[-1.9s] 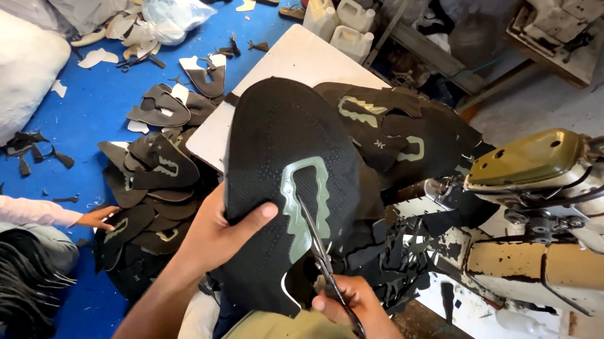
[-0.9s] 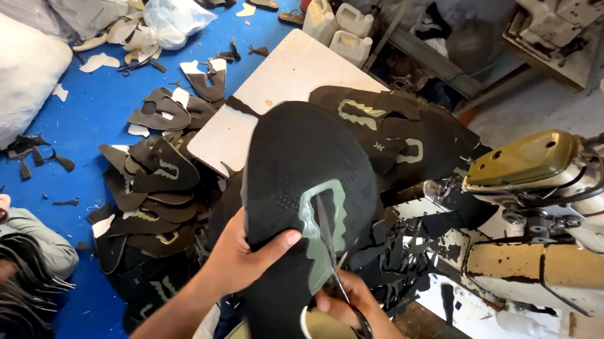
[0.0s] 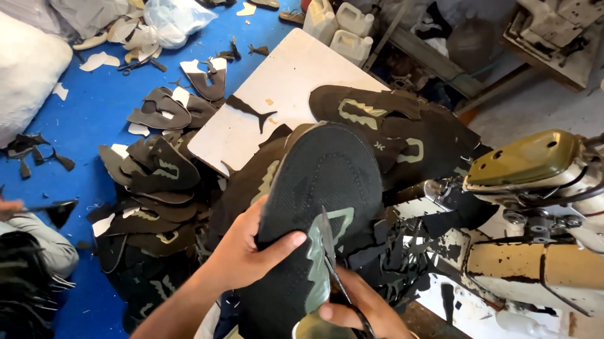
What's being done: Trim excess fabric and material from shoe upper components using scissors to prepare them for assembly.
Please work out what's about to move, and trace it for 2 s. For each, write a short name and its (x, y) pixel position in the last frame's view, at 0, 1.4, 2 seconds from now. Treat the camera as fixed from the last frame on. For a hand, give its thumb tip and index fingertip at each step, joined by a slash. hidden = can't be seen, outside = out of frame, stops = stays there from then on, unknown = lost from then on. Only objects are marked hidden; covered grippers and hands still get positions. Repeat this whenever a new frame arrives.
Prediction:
metal scissors: (333, 268) (329, 250) (334, 254)
black shoe upper with green trim: (311, 226) (307, 215) (315, 224)
left hand: (298, 238)/(298, 206) (286, 211)/(285, 183) (299, 221)/(296, 199)
right hand: (322, 302)/(309, 270) (331, 292)/(316, 267) (332, 289)/(313, 251)

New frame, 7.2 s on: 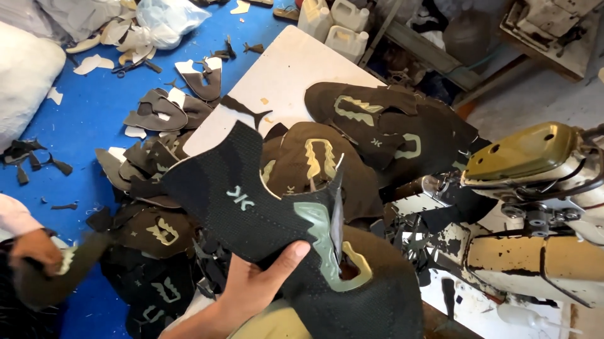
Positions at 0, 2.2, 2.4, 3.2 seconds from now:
metal scissors: hidden hidden (322, 252) (355, 255)
black shoe upper with green trim: (307, 245) (303, 247) (302, 243) (151, 179)
left hand: (300, 248)/(299, 233) (283, 234)/(286, 221) (282, 228)/(285, 215) (170, 164)/(142, 158)

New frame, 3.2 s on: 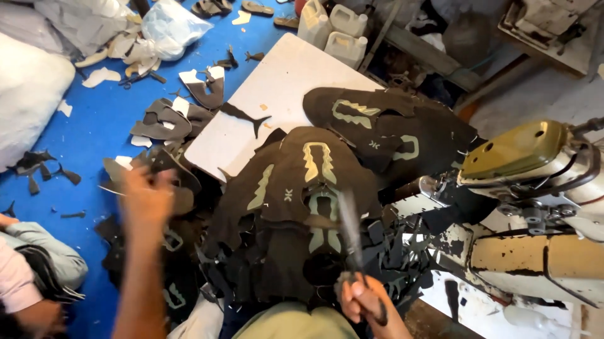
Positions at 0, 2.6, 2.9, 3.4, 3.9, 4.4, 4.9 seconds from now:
metal scissors: (355, 259) hidden (343, 214) (348, 225) (350, 227) (337, 234) (332, 237)
black shoe upper with green trim: (156, 188) (102, 221) hidden hidden hidden hidden hidden
black shoe upper with green trim: (318, 174) (227, 241) (226, 239) (251, 227) (273, 199) (267, 165) (268, 143)
left hand: (173, 173)/(146, 168) (253, 225)/(255, 198) (252, 226)/(250, 198) (271, 224)/(271, 197) (284, 209)/(281, 185) (276, 194)/(273, 176) (272, 186)/(272, 172)

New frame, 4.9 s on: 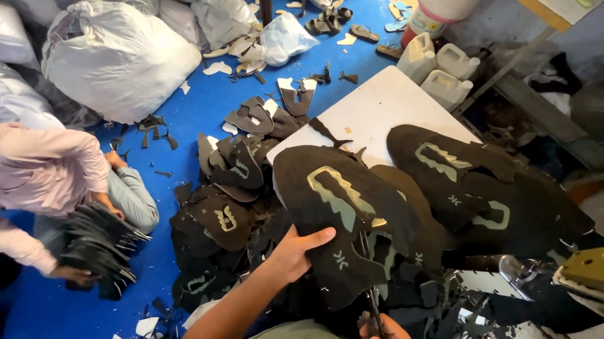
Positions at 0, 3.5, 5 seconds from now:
metal scissors: (371, 287) hidden (361, 314)
black shoe upper with green trim: (343, 210) (338, 227) (352, 256)
left hand: (330, 231)/(334, 214) (320, 254)/(324, 235) (328, 256)/(331, 234)

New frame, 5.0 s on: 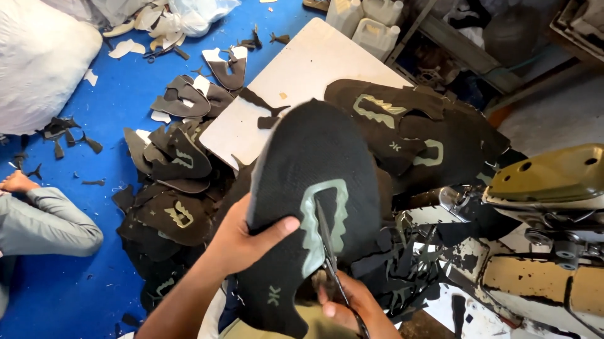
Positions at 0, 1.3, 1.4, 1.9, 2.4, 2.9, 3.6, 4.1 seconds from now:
metal scissors: (331, 266) (330, 264) (333, 265) (347, 289) (338, 268) (343, 273) (338, 266) (344, 273)
black shoe upper with green trim: (311, 215) (311, 223) (313, 219) (323, 213) (317, 216) (326, 229) (316, 228) (321, 233)
left hand: (287, 220)/(287, 199) (296, 234)/(297, 212) (298, 233)/(298, 209) (303, 232)/(301, 206) (293, 226)/(295, 202) (302, 235)/(305, 204) (295, 221)/(299, 190) (307, 230)/(307, 205)
right hand: (325, 304)/(320, 289) (327, 305)/(328, 296) (326, 301)/(326, 296) (323, 297)/(305, 262) (323, 299)/(322, 296) (330, 307)/(315, 264) (329, 297)/(329, 299) (328, 299)/(319, 248)

